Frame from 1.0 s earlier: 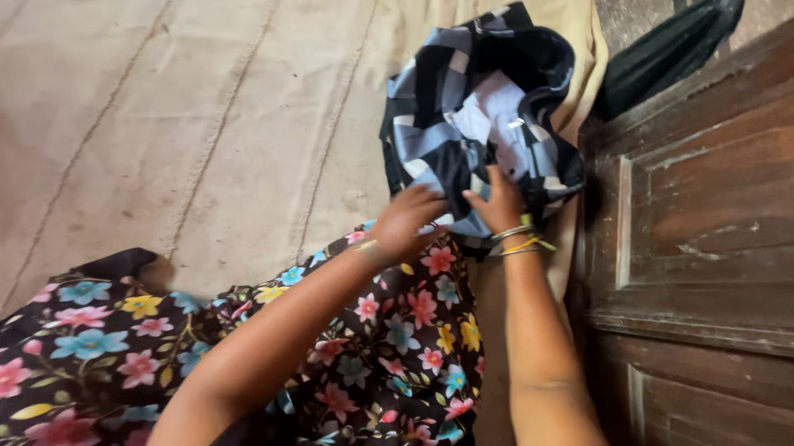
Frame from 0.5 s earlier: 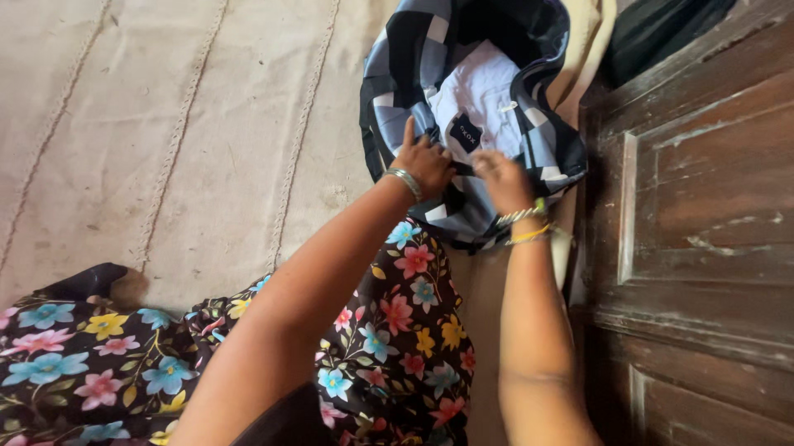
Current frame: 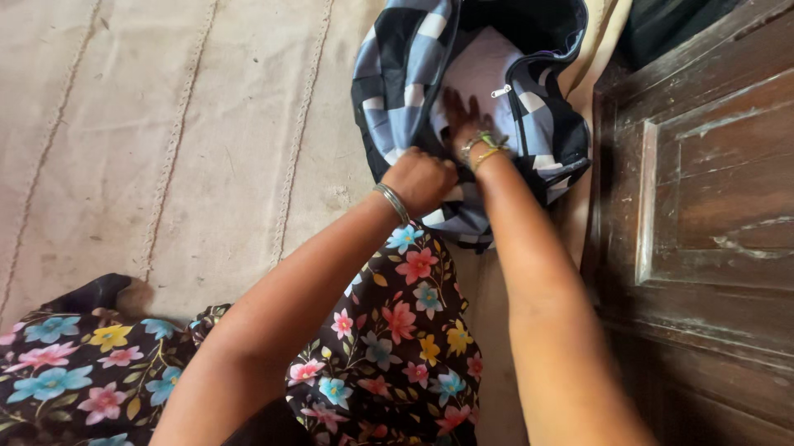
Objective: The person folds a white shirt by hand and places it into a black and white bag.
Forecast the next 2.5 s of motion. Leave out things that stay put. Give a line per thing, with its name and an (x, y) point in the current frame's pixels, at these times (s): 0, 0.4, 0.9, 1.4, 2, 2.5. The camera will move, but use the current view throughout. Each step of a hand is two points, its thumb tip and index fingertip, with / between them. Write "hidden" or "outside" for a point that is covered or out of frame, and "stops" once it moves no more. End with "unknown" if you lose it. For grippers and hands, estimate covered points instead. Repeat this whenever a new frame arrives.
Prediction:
white shirt: (481, 77) (500, 91) (483, 88) (488, 93) (488, 93) hidden
black and white checked bag: (469, 109) (489, 119) (474, 113) (479, 117) outside outside
left hand: (448, 182)/(441, 180) (480, 174)/(476, 156) (453, 153)/(446, 134) (397, 234)/(384, 196) outside outside
right hand: (446, 136)/(446, 91) (482, 145)/(518, 98) (461, 138)/(504, 109) (408, 170)/(444, 130) outside outside

